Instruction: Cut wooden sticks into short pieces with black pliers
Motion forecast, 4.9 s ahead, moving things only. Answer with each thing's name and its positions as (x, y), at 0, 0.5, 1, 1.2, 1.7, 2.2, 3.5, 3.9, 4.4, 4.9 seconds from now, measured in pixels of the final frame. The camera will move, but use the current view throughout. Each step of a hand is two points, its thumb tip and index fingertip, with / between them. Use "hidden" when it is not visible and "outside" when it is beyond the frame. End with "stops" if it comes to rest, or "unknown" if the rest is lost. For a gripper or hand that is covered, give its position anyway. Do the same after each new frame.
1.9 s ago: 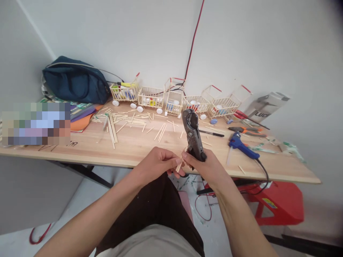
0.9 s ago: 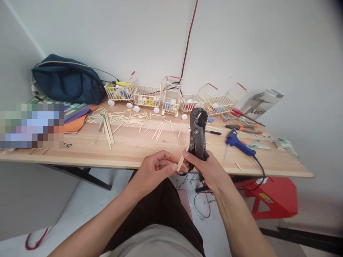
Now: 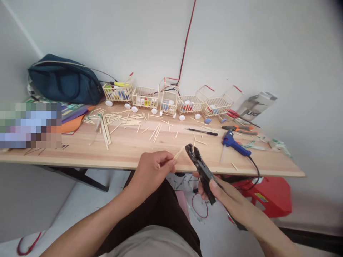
black pliers: (203, 171) (197, 173) (196, 174) (196, 174) (198, 180) (200, 187) (201, 217) (209, 215) (198, 216) (204, 211)
small bunch of short wooden sticks: (178, 153) (184, 161) (184, 162) (185, 162) (187, 167) (190, 174) (192, 201) (197, 199) hidden hidden
left hand: (174, 161)/(176, 170) (180, 165)/(177, 174) (174, 168)/(176, 173) (172, 170)/(176, 174) (174, 174)/(179, 178) (178, 179)/(183, 186) (184, 212)/(186, 210) (192, 214)/(194, 213) (177, 132)/(175, 134) (178, 134)/(178, 135)
right hand: (208, 178)/(200, 188) (202, 187)/(191, 182) (199, 188)/(191, 182) (198, 189)/(190, 182) (198, 192)/(196, 198) (200, 199)/(203, 210) (201, 228)/(202, 241) (209, 225)/(212, 242) (199, 227)/(199, 233) (205, 222)/(207, 235)

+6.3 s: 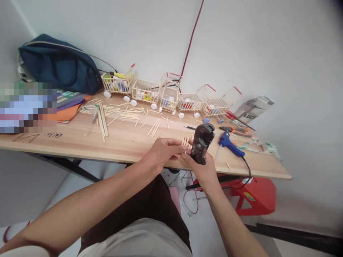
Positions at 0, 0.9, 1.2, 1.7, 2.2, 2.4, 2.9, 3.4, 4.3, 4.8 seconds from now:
black pliers: (201, 144) (191, 151) (181, 161) (178, 163) (218, 153) (236, 149) (230, 150) (221, 147) (210, 150) (196, 138)
small bunch of short wooden sticks: (186, 145) (184, 150) (188, 147) (186, 147) (172, 135) hidden hidden hidden (170, 136) (170, 136)
short wooden stick: hidden hidden hidden hidden hidden hidden hidden hidden (185, 164) (178, 158)
left hand: (191, 149)/(187, 148) (188, 151)/(186, 151) (186, 155)/(187, 152) (186, 159)/(187, 158) (167, 137)/(168, 140) (169, 137)/(170, 137) (169, 135)/(168, 136) (181, 139)/(178, 146) (140, 124)/(142, 125) (182, 156)/(175, 160)
right hand: (181, 154)/(183, 149) (184, 157)/(186, 140) (188, 162)/(186, 142) (188, 163)/(184, 143) unknown

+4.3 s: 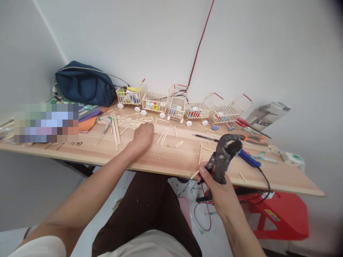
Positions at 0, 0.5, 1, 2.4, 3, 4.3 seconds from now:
black pliers: (222, 160) (206, 147) (211, 148) (212, 149) (206, 156) (192, 156)
short wooden stick: (195, 174) (188, 168) (190, 168) (189, 162) (190, 161) hidden
short wooden stick: hidden (184, 167) (188, 168) (187, 162) (188, 162) hidden
left hand: (150, 133)/(152, 133) (192, 165)/(185, 169) (196, 166)/(191, 171) (194, 158)/(188, 161) (192, 155)/(190, 160) (185, 171)/(186, 177)
right hand: (201, 168)/(199, 171) (191, 158)/(190, 159) (192, 158)/(190, 159) (200, 162)/(193, 156) (191, 166)/(191, 173) (191, 173)/(193, 175)

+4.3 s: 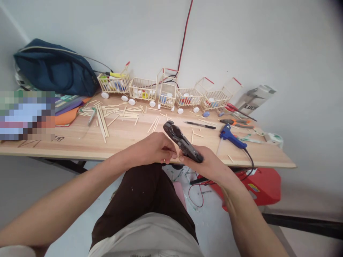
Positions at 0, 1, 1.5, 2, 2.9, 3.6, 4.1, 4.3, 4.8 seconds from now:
black pliers: (182, 142) (187, 156) (195, 150) (201, 150) (208, 151) (207, 150) (208, 151) (209, 151) (201, 132)
left hand: (175, 156)/(177, 162) (179, 144)/(176, 150) (177, 140)/(177, 144) (166, 126)/(167, 129) (137, 119)/(136, 119) (163, 128)/(166, 129) (164, 129)/(168, 127) (166, 127)/(168, 129) (188, 146)/(182, 145)
right hand: (182, 158)/(183, 160) (191, 161)/(183, 169) (195, 152)/(188, 165) (202, 152)/(191, 156) (209, 153)/(195, 155) (207, 154)/(195, 155) (208, 153)/(195, 154) (207, 153)/(195, 154) (189, 142)/(187, 144)

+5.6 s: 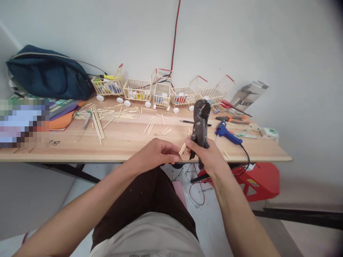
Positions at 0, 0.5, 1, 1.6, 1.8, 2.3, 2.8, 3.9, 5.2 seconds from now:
black pliers: (200, 130) (196, 130) (188, 134) (192, 131) (202, 134) (207, 138) (207, 141) stops
short wooden stick: (183, 148) (180, 153) (177, 154) (172, 144) (164, 127) hidden hidden hidden hidden
left hand: (182, 160)/(184, 159) (180, 162)/(180, 165) (182, 164)/(177, 171) (171, 151)/(168, 158) (159, 132)/(159, 135) (161, 132)/(159, 131) (118, 117)/(124, 116) (104, 118)/(106, 118) (128, 110)/(129, 110)
right hand: (186, 139)/(187, 144) (182, 144)/(184, 148) (176, 152)/(178, 151) (180, 144)/(180, 143) (188, 142)/(187, 141) (193, 146)/(191, 144) stops

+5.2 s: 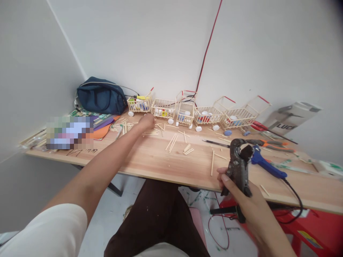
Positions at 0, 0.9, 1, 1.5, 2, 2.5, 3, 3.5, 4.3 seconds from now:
black pliers: (238, 170) (237, 167) (233, 168) (239, 168) (238, 167) (238, 163) (230, 148) (243, 143) (245, 151)
short wooden stick: hidden (191, 160) (204, 171) (211, 176) (211, 174) (213, 174) (206, 158) (217, 149) (218, 157)
left hand: (153, 125)/(154, 125) (198, 162)/(192, 161) (206, 174)/(201, 173) (194, 159)/(195, 161) (188, 150)/(189, 152) (211, 174)/(210, 171) (210, 161)/(206, 160) (187, 143)/(191, 141) (188, 149)/(189, 149)
right hand: (222, 174)/(219, 171) (221, 172)/(216, 169) (217, 174)/(213, 172) (219, 173)/(217, 175) (221, 172)/(218, 173) (221, 170)/(219, 171) (212, 153)/(212, 155) (223, 145)/(225, 149) (225, 153)/(227, 156)

